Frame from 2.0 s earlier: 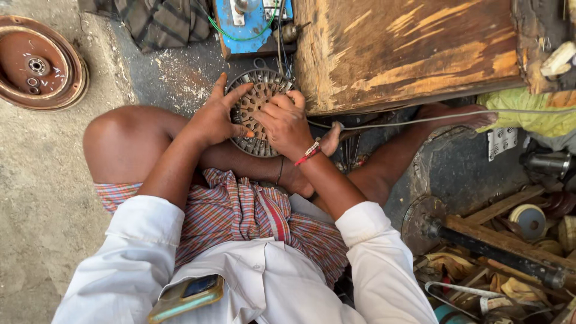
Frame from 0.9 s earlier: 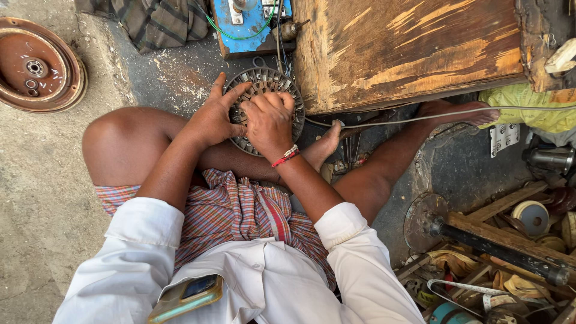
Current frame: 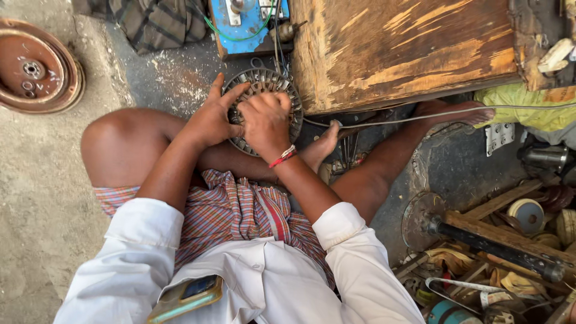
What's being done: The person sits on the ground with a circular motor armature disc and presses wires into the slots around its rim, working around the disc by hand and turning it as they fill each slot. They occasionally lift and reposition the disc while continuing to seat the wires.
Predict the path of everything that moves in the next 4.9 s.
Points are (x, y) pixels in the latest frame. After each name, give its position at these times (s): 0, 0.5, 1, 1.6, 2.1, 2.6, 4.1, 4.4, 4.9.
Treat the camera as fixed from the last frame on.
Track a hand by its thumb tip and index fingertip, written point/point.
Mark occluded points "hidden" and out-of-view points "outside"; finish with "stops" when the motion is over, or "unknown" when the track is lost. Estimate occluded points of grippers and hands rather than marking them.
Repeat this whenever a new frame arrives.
left hand: (248, 136)/(250, 80) (248, 136)/(250, 80) (249, 137)/(249, 79) (249, 139)/(249, 81) (250, 138)/(250, 80) (250, 139)/(251, 80) (246, 143)/(240, 82) (231, 105)/(210, 66) (204, 86)/(185, 57)
right hand: (252, 110)/(245, 105) (251, 109)/(247, 104) (252, 110)/(248, 103) (262, 108)/(252, 104) (261, 115)/(256, 116) (259, 123)/(252, 115) (300, 125)/(298, 120) (329, 140)/(330, 136) (344, 139)/(346, 138)

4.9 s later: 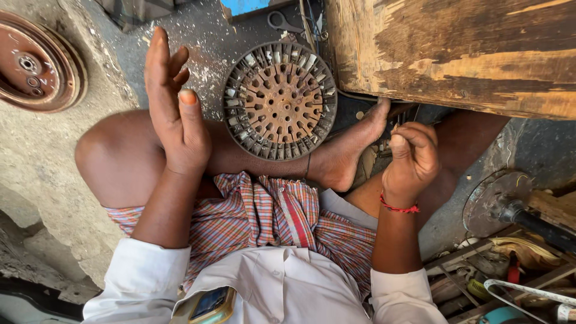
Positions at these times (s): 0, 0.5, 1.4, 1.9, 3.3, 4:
left hand: (189, 94)/(159, 51) (292, 144)/(277, 88) (290, 123)/(269, 76) stops
right hand: (394, 135)/(398, 133) (369, 139)/(371, 135) (308, 87)/(306, 82) (312, 87)/(302, 85) (312, 87)/(302, 82) (311, 84)/(303, 77)

